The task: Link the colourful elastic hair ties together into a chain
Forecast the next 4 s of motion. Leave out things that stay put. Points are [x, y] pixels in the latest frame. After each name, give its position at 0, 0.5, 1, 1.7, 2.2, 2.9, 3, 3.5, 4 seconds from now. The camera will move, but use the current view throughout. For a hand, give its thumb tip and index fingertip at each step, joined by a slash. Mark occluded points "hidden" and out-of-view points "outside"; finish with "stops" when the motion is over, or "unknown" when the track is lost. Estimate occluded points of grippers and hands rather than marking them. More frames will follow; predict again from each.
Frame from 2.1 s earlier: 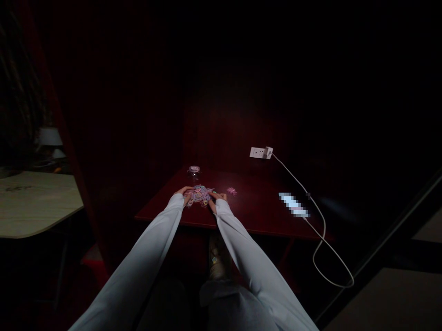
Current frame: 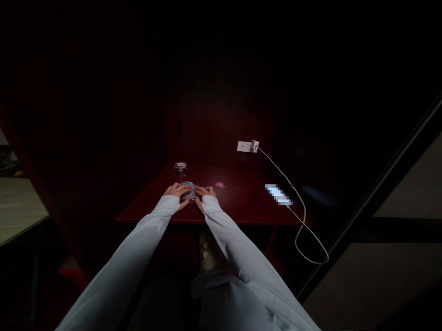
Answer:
light green hair tie: hidden hidden hidden hidden hidden [202, 189] [202, 189] [208, 189] [219, 192]
left hand: [187, 197]/[192, 189] [188, 199]/[195, 193] [188, 198]/[195, 192] [186, 196]/[190, 191] [187, 196]/[193, 189] [189, 199]/[198, 191] [189, 199]/[199, 191] [197, 199]/[207, 192] [208, 197]/[217, 192]
right hand: [194, 197]/[191, 191] [197, 197]/[195, 193] [195, 197]/[192, 192] [197, 196]/[194, 190] [197, 197]/[194, 192] [204, 191]/[201, 193] [205, 190]/[203, 194] [209, 188]/[208, 193] [220, 189]/[217, 195]

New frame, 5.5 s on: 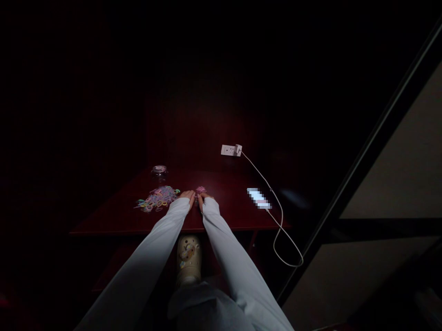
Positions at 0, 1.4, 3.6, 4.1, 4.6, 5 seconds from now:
right hand: [198, 195]/[196, 199] [205, 189]/[205, 198] [195, 198]/[199, 200] stops

